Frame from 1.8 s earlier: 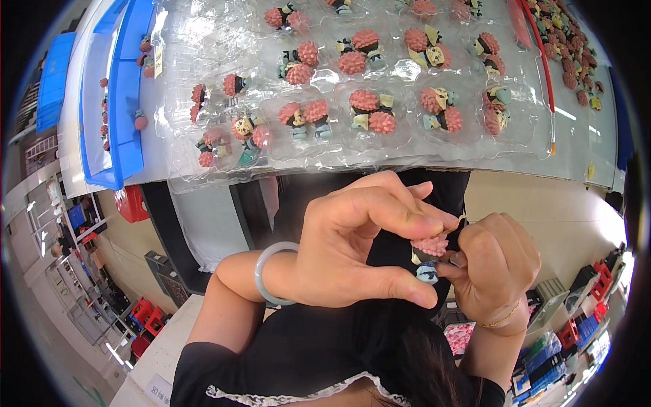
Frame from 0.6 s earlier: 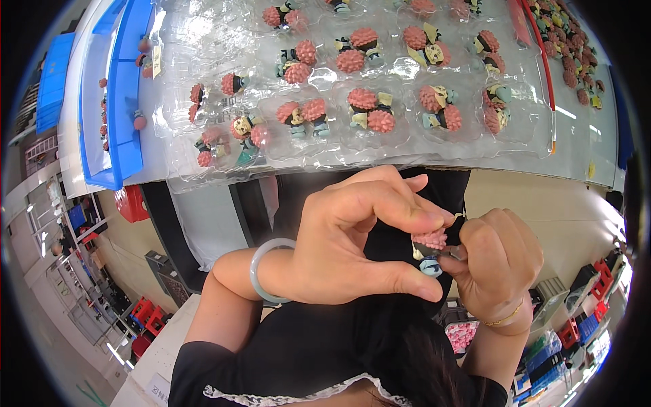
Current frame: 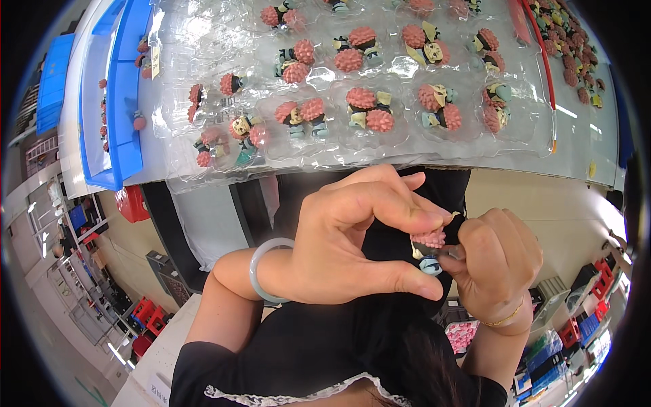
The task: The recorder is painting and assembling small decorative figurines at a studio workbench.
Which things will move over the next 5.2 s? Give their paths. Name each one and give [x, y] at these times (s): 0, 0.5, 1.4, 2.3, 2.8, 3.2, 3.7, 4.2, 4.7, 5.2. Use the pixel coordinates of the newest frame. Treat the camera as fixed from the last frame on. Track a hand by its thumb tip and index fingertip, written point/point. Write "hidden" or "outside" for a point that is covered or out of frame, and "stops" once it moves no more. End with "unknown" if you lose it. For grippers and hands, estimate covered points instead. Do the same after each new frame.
pink spiky-headed figurine: [428, 248] [428, 248] [448, 240] [446, 235] [439, 253] [433, 259] [430, 263] [430, 270] stops
red-handled paintbrush: [545, 59] [545, 59] [624, 187] [538, 65] stops
small metal craft knife: [455, 252] [454, 252] [581, 216] [588, 124] [503, 257] [501, 262] [498, 266] [467, 276] [462, 273] [464, 269]
left hand: [418, 309]/[434, 230] [417, 307]/[435, 230] [438, 287]/[453, 218] [435, 288]/[439, 198] [410, 320]/[449, 217] [405, 323]/[443, 227] [400, 328]/[443, 233] [415, 318]/[444, 243] [416, 322]/[452, 249] [429, 311]/[456, 244]
right hand: [432, 249]/[469, 238] [434, 247]/[469, 237] [603, 173]/[595, 168] [575, 127]/[573, 126] [446, 262]/[496, 245] [444, 256]/[497, 254] [445, 258]/[497, 264] [428, 298]/[471, 264] [424, 290]/[469, 270] [423, 287]/[469, 268]

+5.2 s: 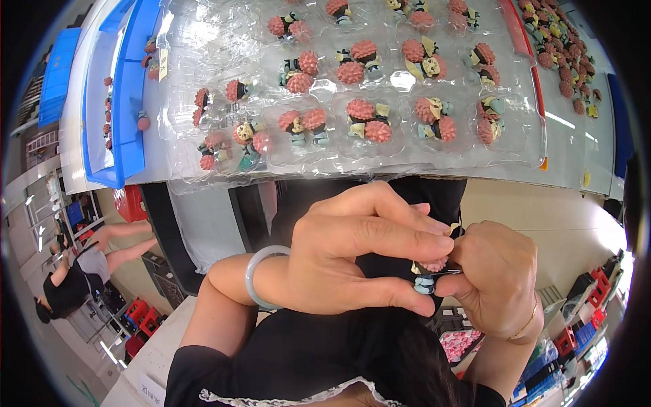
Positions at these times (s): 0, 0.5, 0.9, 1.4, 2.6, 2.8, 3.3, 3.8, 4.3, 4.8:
pink spiky-headed figurine: [428, 272] [426, 267] [424, 262] [424, 260] [422, 259] [423, 258] [422, 266] [419, 230] [429, 224] [432, 242]
red-handled paintbrush: [536, 79] [536, 79] [536, 79] [536, 79] [536, 79] [536, 79] [536, 79] [536, 79] [539, 257] [579, 223]
small metal craft knife: [457, 272] [452, 273] [455, 269] [452, 265] [450, 264] [448, 264] [446, 272] [548, 119] [519, 268] [566, 239]
right hand: [417, 288]/[462, 270] [413, 293]/[446, 266] [409, 290]/[451, 264] [408, 287]/[446, 263] [407, 281]/[453, 264] [407, 281]/[452, 264] [405, 288]/[444, 266] [541, 124]/[549, 124] [494, 244]/[504, 238] [543, 209]/[543, 206]

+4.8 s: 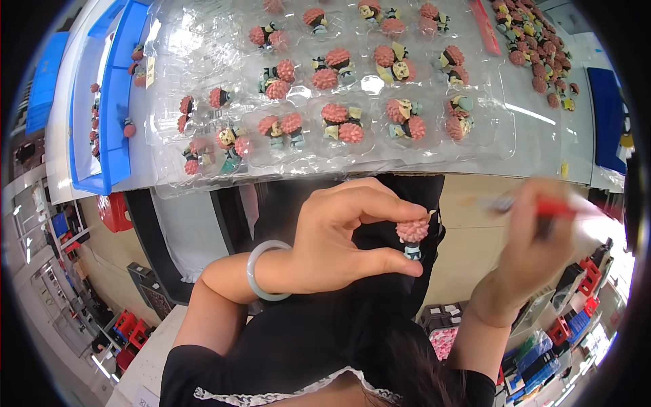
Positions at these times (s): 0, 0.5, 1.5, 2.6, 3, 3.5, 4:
pink spiky-headed figurine: [412, 236] [408, 237] [396, 241] [401, 238] stops
red-handled paintbrush: [554, 209] [508, 68] stops
small metal craft knife: [544, 226] [519, 234] [460, 249] [428, 251] stops
left hand: [408, 277]/[417, 210] [394, 281]/[417, 207] [374, 271]/[400, 221] [392, 284]/[372, 223] [396, 278]/[377, 223] [392, 284]/[381, 216] [389, 284]/[378, 216]
right hand: [518, 199]/[519, 196] [536, 170]/[531, 160] [412, 262]/[456, 249] [390, 281]/[434, 242] [390, 277]/[437, 234] stops

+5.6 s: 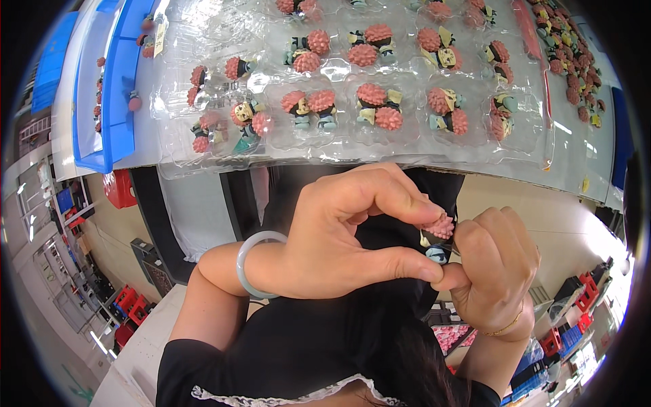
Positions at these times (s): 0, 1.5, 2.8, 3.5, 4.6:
pink spiky-headed figurine: [437, 237] hidden [440, 241] [439, 250] [434, 250]
right hand: [419, 274]/[464, 239] [415, 275]/[461, 240] [415, 275]/[462, 244] [415, 274]/[456, 251] [419, 265]/[465, 254]

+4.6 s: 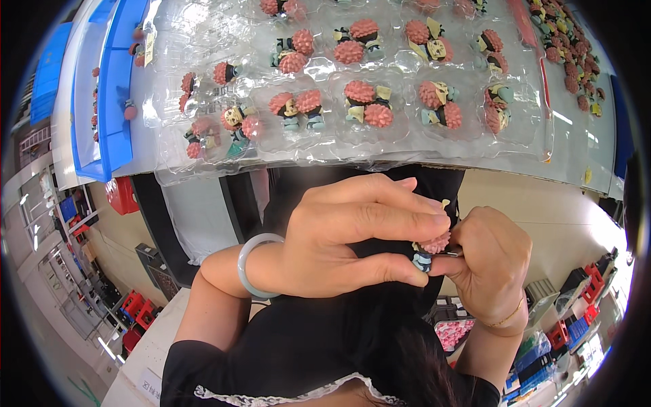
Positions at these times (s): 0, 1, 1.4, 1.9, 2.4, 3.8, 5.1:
pink spiky-headed figurine: [429, 249] [424, 231] [429, 211] [444, 217] [437, 233] [439, 254] [435, 261]
red-handled paintbrush: [545, 71] [545, 71] [560, 85] [564, 261] [562, 269] [564, 81] [564, 81]
small metal craft knife: [457, 252] [517, 239] [572, 130] [522, 266] [533, 275] [587, 122] [458, 271]
left hand: [410, 294]/[438, 227] [415, 282]/[433, 210] [423, 249]/[425, 189] [435, 238]/[443, 196] [433, 252]/[449, 200] [418, 289]/[449, 224] [411, 305]/[446, 233]
right hand: [415, 264]/[463, 252] [486, 217]/[515, 205] [560, 123]/[568, 122] [496, 233]/[499, 236] [524, 236]/[535, 226] [573, 131]/[574, 133] [417, 292]/[459, 268]

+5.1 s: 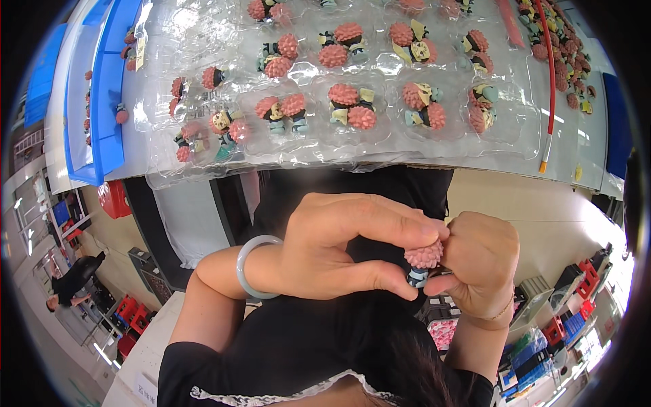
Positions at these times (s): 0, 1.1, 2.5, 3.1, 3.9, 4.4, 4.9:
pink spiky-headed figurine: [421, 261] [420, 260] [418, 253] [418, 234] [413, 241] stops
small metal craft knife: [446, 271] [446, 264] [445, 262] [467, 252] [446, 252] [444, 257] [441, 258]
left hand: [398, 305]/[431, 233] [398, 305]/[437, 233] [402, 296]/[430, 225] [405, 256]/[427, 197] [398, 266]/[419, 209] [398, 272]/[425, 213] [389, 288]/[416, 212]
right hand: [404, 292]/[447, 268] [404, 285]/[448, 264] [405, 277]/[448, 263] [421, 260]/[462, 242] [417, 263]/[461, 249] [413, 263]/[461, 249] [411, 262]/[460, 247]

